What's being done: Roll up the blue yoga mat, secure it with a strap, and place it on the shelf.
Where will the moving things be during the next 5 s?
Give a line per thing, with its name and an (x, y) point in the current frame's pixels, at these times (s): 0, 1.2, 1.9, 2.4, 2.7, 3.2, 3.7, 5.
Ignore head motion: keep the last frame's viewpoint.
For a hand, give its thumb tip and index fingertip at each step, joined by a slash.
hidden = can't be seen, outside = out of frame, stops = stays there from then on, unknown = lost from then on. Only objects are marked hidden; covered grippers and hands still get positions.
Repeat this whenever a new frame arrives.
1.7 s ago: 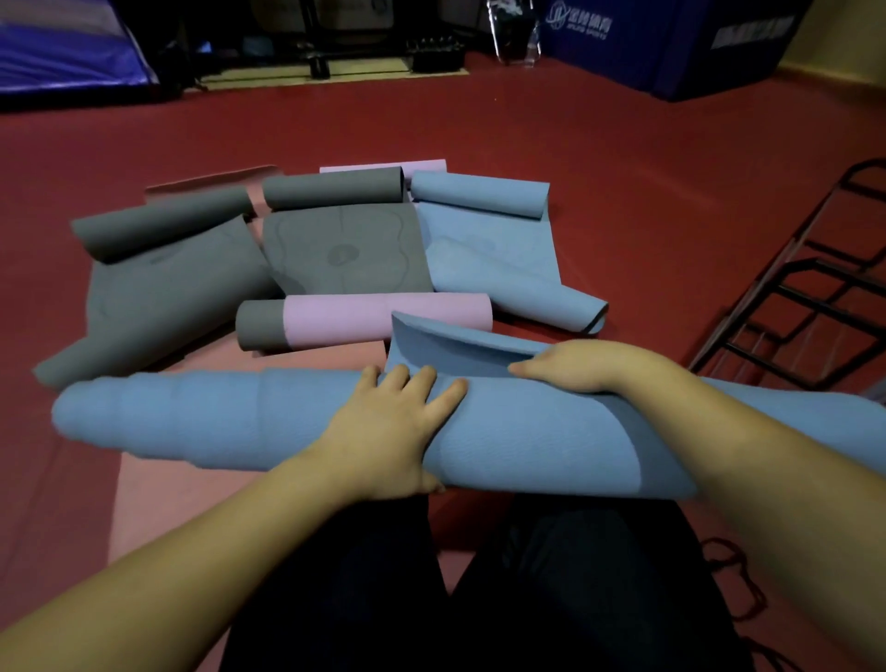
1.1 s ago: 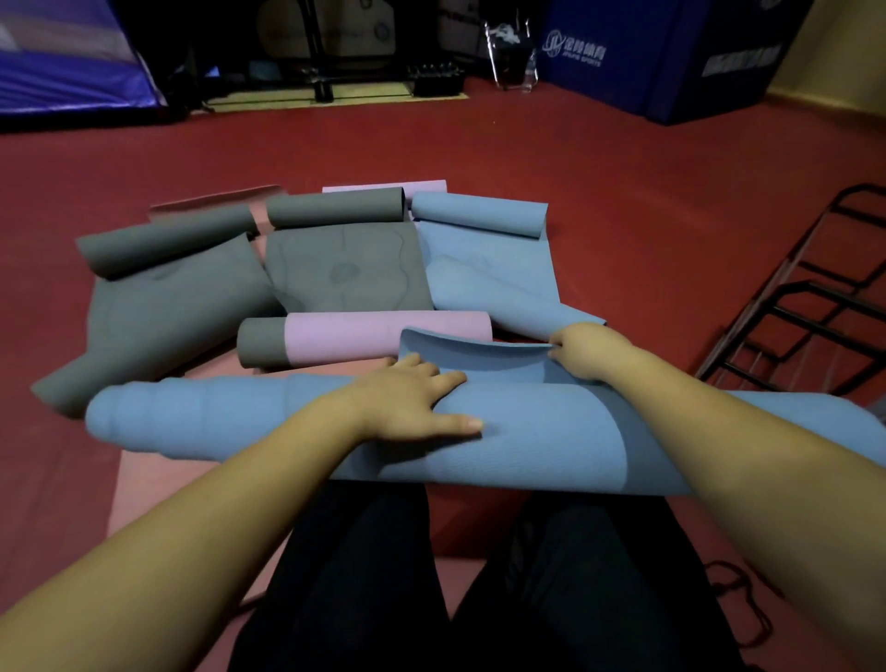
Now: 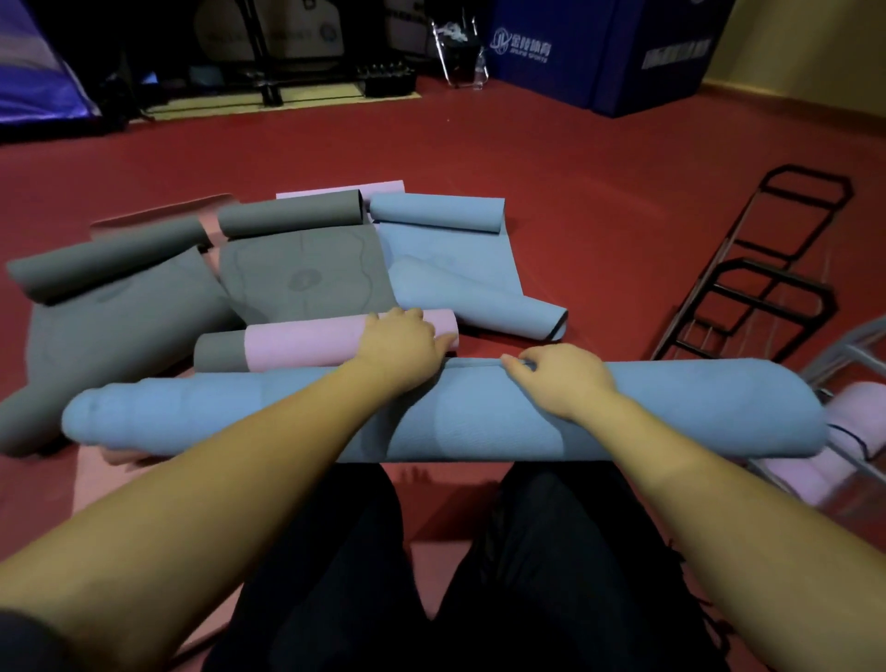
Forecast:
blue yoga mat: (457, 412) (508, 173) (465, 254) (456, 277) (459, 254) (453, 249) (439, 335) (445, 360)
left hand: (451, 328)/(424, 334) (434, 178)/(453, 213) (409, 209)/(447, 229) (402, 276)/(432, 292) (393, 199)/(430, 219) (394, 223)/(431, 239) (380, 274)/(412, 281) (404, 270)/(421, 275)
right hand: (505, 354)/(524, 371) (558, 199)/(514, 200) (522, 214)/(480, 234) (497, 283)/(471, 296) (512, 199)/(471, 215) (500, 220)/(464, 240) (486, 286)/(461, 289) (472, 235)/(442, 258)

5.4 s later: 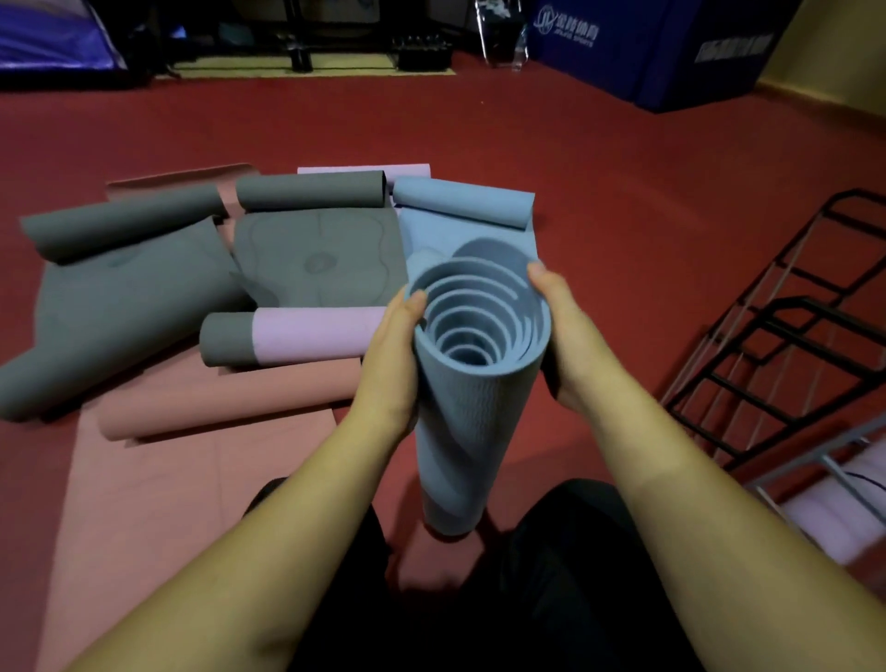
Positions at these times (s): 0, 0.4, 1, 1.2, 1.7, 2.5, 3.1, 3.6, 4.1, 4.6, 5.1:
blue yoga mat: (471, 409) (465, 431) (469, 429) (465, 443) (467, 436) (466, 432) (533, 395) (598, 432) (608, 465) (599, 454) (579, 426)
black elastic strap: hidden hidden hidden hidden hidden hidden hidden hidden (606, 600) (605, 584) (627, 492)
left hand: (430, 304)/(443, 302) (443, 322)/(450, 307) (450, 314)/(457, 303) (449, 336)/(452, 326) (445, 319)/(443, 310) (447, 325)/(454, 325) (589, 348)/(576, 311) (643, 417)/(629, 401) (653, 431)/(642, 430) (647, 415)/(642, 419) (623, 411)/(615, 388)
right hand: (516, 282)/(486, 301) (482, 319)/(478, 312) (495, 327)/(485, 323) (493, 340)/(481, 338) (478, 334)/(483, 303) (482, 321)/(481, 331) (590, 361)/(587, 343) (671, 447)/(655, 444) (601, 595)/(603, 618) (595, 584)/(602, 580) (627, 493)/(632, 496)

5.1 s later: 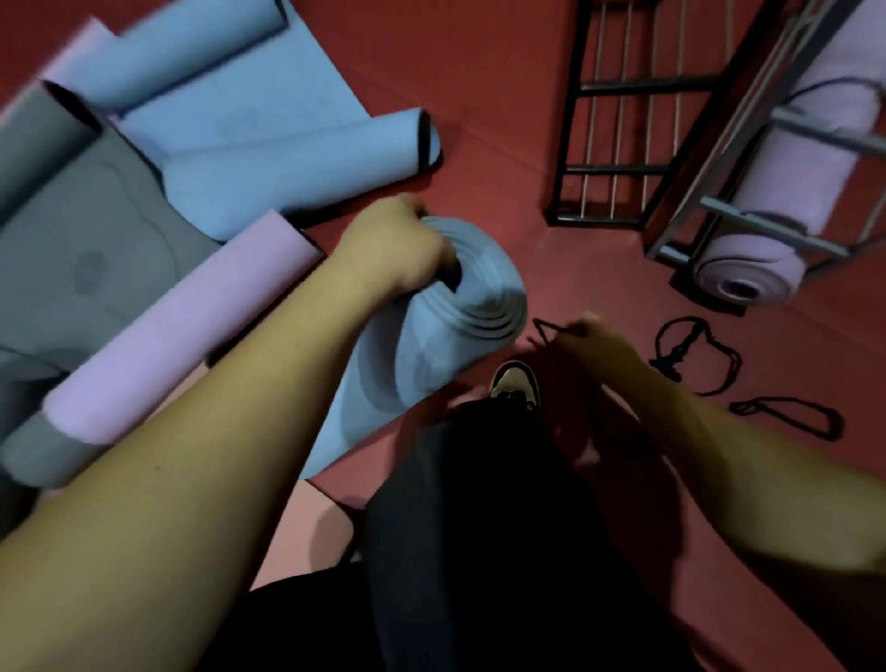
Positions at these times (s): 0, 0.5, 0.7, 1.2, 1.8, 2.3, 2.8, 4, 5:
blue yoga mat: (415, 346) (190, 533) (130, 577) (98, 521) (97, 485) (95, 475) (117, 490) (191, 382) (223, 279)
black elastic strap: (554, 330) (224, 251) (12, 335) outside outside outside (103, 476) (219, 434) (267, 363)
left hand: (459, 282)/(437, 245) (104, 429)/(116, 371) outside outside outside outside outside (41, 359)/(94, 333) (180, 329)/(211, 328)
right hand: (554, 331)/(561, 330) (222, 258)/(227, 254) (14, 340)/(13, 328) outside (37, 458)/outside (65, 413)/(34, 412) (93, 287)/(65, 329) (189, 254)/(164, 274) (283, 293)/(264, 312)

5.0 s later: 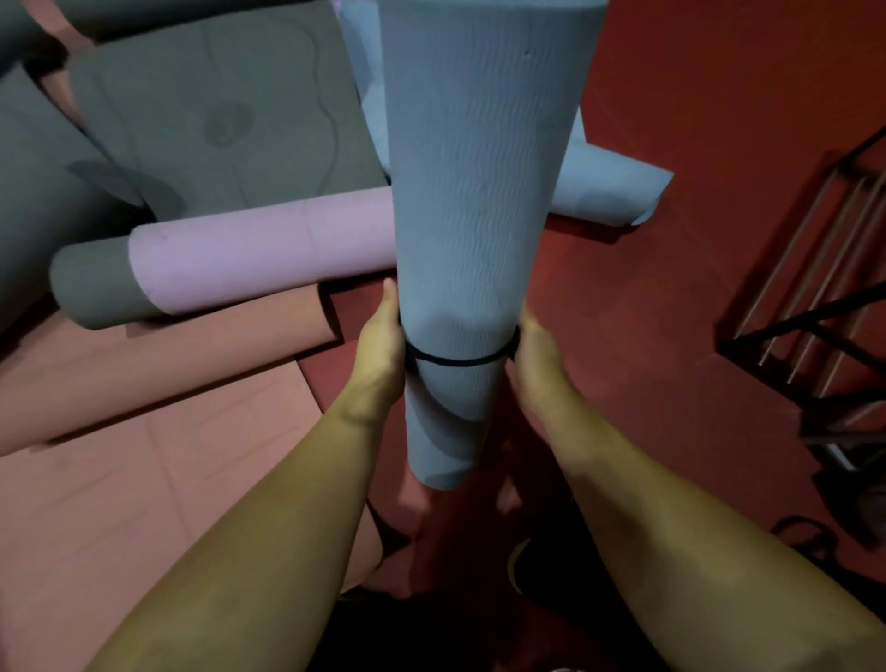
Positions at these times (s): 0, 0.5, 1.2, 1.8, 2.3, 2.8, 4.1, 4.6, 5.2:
blue yoga mat: (471, 249) (513, 258) (680, 479) (763, 491) (763, 448) (825, 401) (874, 353) outside outside
black elastic strap: (460, 362) (521, 219) (745, 441) (831, 472) (823, 430) outside outside outside outside
black metal shelf rack: (817, 284) (817, 284) (817, 284) (817, 284) (817, 284) (817, 284) outside outside outside
left hand: (396, 276)/(429, 294) (490, 259)/(462, 250) (668, 454)/(621, 430) (705, 469)/(672, 442) (727, 450)/(704, 414) (778, 471)/(714, 411) (882, 262)/(842, 240) (839, 274)/(820, 267) (804, 310)/(787, 299)
right hand: (513, 297)/(483, 306) (547, 269)/(507, 285) (646, 483)/(641, 503) (683, 504)/(716, 525) (705, 473)/(699, 469) (817, 423)/(770, 417) (736, 463)/(777, 457) (791, 445)/(794, 439) (800, 410)/(762, 410)

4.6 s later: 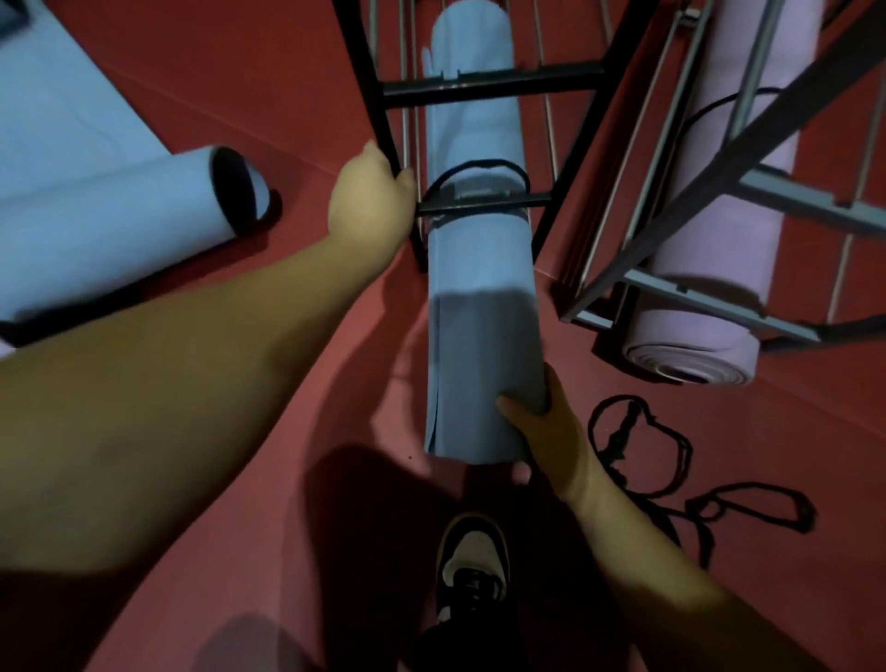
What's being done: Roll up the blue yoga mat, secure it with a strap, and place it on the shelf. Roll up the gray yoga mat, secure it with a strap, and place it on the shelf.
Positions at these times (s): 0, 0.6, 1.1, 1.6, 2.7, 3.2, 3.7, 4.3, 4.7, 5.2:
blue yoga mat: (479, 236) (464, 168) (458, 159) (457, 180) stops
black elastic strap: (479, 163) (469, 101) (457, 75) (460, 90) stops
lilac yoga mat: (29, 403) (29, 403) (29, 403) (29, 403) (29, 403) (29, 403) outside outside outside hidden
left hand: (396, 169)/(386, 167) (383, 243)/(373, 235) (383, 245)/(374, 241) (212, 404)/(200, 376) outside outside outside outside outside unknown
right hand: (493, 397)/(527, 353) (498, 332)/(478, 347) (496, 313)/(503, 310) (364, 390)/(356, 402) outside outside outside outside outside unknown

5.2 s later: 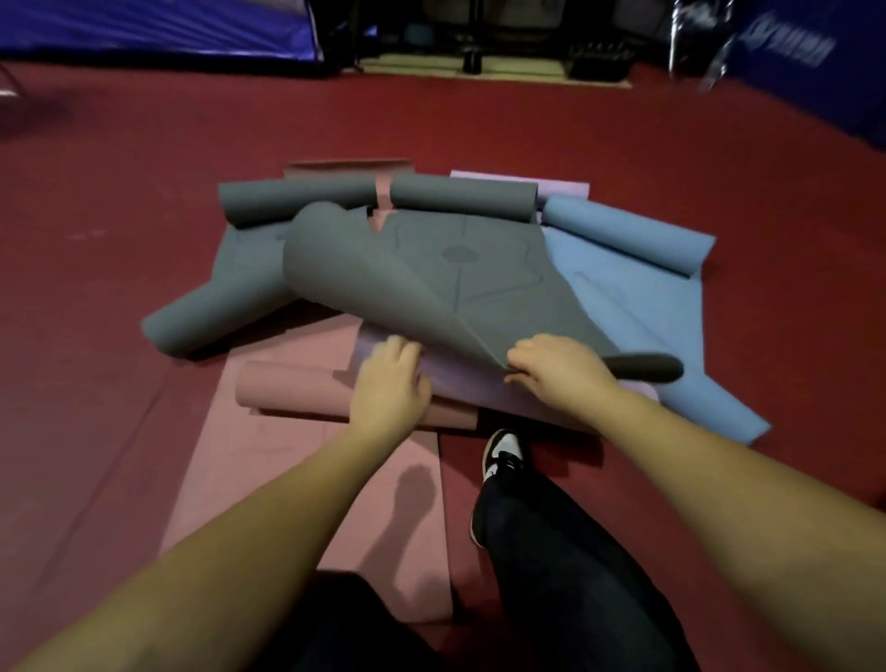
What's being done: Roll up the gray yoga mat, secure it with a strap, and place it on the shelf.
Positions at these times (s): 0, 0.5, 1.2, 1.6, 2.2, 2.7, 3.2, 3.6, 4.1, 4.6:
gray yoga mat: (457, 277) (485, 306) (453, 392) (453, 401) (455, 400) (453, 393) (453, 391) (452, 406) stops
lilac yoga mat: (478, 388) (530, 305) stops
left hand: (416, 377)/(411, 360) (417, 468)/(376, 476) (353, 608)/(359, 566) outside (379, 636)/(348, 645) (342, 645)/(344, 601) (330, 602)/(311, 602) (317, 666)/(320, 647) (330, 609)/(309, 630) (343, 664)/outside
right hand: (508, 376)/(521, 369) (610, 490)/(630, 486) (611, 644)/outside (585, 653)/outside outside (646, 659)/outside (659, 645)/(664, 665) (625, 671)/outside (598, 634)/outside (589, 610)/(643, 641)

